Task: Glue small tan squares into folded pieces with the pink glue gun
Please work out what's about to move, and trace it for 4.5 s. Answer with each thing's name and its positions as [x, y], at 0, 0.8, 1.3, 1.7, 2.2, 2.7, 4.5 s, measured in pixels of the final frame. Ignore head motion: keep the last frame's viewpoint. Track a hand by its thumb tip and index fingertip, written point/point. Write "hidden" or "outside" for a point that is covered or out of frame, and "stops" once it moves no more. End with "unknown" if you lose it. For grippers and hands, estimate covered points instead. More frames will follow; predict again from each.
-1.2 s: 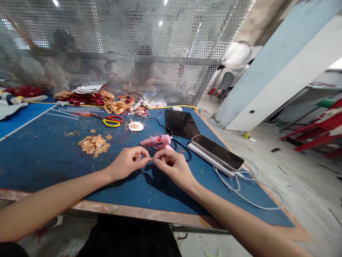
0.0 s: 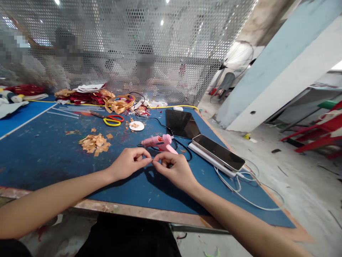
small folded tan piece: [152, 160] [152, 160] [152, 160] [151, 160] [153, 159] [148, 151] hidden
left hand: [152, 159]/[149, 162] [152, 159]/[148, 161] [152, 159]/[149, 163] [152, 160]/[149, 163] [151, 158]/[150, 159] [146, 150]/[146, 152] [104, 138]/[106, 132]

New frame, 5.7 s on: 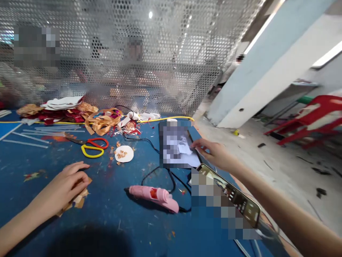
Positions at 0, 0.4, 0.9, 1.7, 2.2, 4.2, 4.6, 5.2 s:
left hand: [90, 181]/[85, 188] [105, 189]/[106, 189] [114, 201]/[118, 203] [114, 200]/[118, 197] [114, 200]/[118, 198] [98, 189]/[107, 187] unknown
right hand: [197, 147]/[192, 149] [202, 156]/[193, 158] [195, 142]/[184, 136] [185, 142]/[174, 139] [196, 148]/[183, 147] [169, 200]/[169, 190] [164, 205]/[160, 197] [166, 206]/[161, 199]

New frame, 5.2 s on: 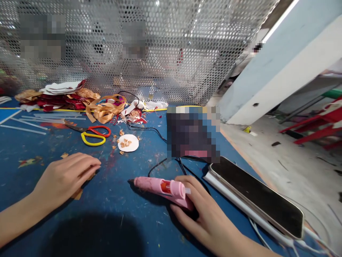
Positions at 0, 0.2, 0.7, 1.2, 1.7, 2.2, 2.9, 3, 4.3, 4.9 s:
pink glue gun: [163, 189] [163, 189] [163, 190] [167, 183] [168, 184] [167, 183] [167, 183] [168, 183] [188, 200] [184, 202]
left hand: [95, 169]/[98, 166] [97, 172]/[103, 167] [106, 183]/[110, 181] [141, 205]/[145, 204] [137, 204]/[145, 208] [141, 197]/[147, 197] [138, 198]/[144, 192] [138, 198]/[144, 192] [136, 210]/[142, 201] [136, 210]/[142, 201]
right hand: [177, 202]/[171, 193] [177, 202]/[171, 193] [179, 200]/[172, 194] [181, 194]/[175, 188] [182, 193]/[175, 188] [181, 194]/[173, 186] [182, 194]/[176, 190] [182, 194]/[176, 191] [186, 195]/[192, 201] [192, 196]/[191, 202]

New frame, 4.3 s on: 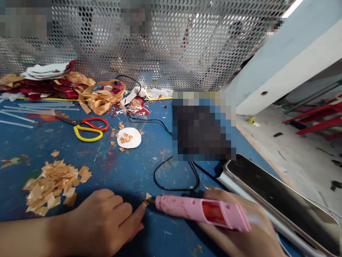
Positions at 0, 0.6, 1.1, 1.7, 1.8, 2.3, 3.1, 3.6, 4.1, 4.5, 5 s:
pink glue gun: [202, 211] [198, 214] [198, 218] [189, 178] [182, 179] [184, 179] stops
left hand: [138, 220]/[146, 208] [139, 219]/[146, 209] [138, 219]/[145, 209] [136, 218]/[144, 208] [137, 217]/[145, 208] [141, 211]/[148, 204] [135, 219]/[142, 211] [134, 219]/[143, 208] [132, 218]/[142, 207] stops
right hand: [200, 205]/[207, 212] [208, 206]/[206, 213] [205, 211]/[202, 211] [196, 192]/[190, 188] [193, 193]/[188, 191] [208, 171]/[218, 146] [214, 181]/[206, 176] [217, 183]/[212, 174] [221, 130]/[212, 128] [219, 126]/[209, 126] [220, 129]/[208, 126]

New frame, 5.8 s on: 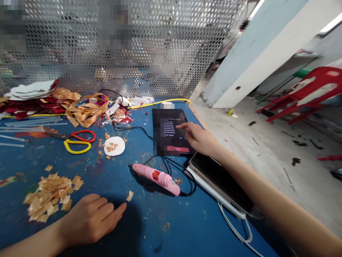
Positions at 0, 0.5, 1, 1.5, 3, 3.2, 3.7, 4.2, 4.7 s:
left hand: [117, 210]/[126, 205] [117, 212]/[125, 206] [117, 211]/[125, 205] [118, 213]/[124, 207] [123, 215]/[131, 198] [124, 214]/[132, 196] [122, 210]/[132, 198] [128, 218]/[134, 194] [126, 214]/[133, 194]
right hand: [188, 134]/[179, 130] [188, 136]/[177, 134] [196, 135]/[185, 133] [203, 140]/[192, 139] [166, 248]/[161, 250] [162, 247]/[158, 249] [227, 187]/[219, 188] [212, 176]/[208, 179] [184, 161]/[184, 154]

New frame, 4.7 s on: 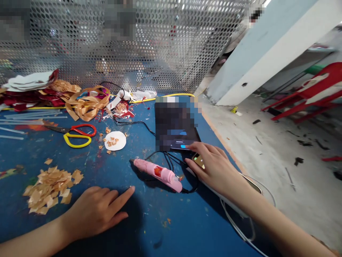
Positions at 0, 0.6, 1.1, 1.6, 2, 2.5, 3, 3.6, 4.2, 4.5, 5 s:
left hand: [125, 209]/[133, 189] [122, 194]/[133, 190] [126, 195]/[134, 187] [129, 194]/[134, 184] [128, 194]/[134, 184] [128, 194]/[134, 183] [128, 193]/[134, 184] [128, 194]/[134, 184] [128, 194]/[133, 187] [123, 195]/[133, 190] [126, 192]/[131, 190]
right hand: [187, 157]/[187, 150] [204, 149]/[199, 143] [190, 123]/[183, 119] [191, 126]/[184, 119] [192, 129]/[182, 124] [190, 126]/[182, 120] [192, 127]/[182, 122] [192, 129]/[181, 123] [191, 127]/[183, 122] [191, 128]/[182, 124] [192, 129]/[182, 125]

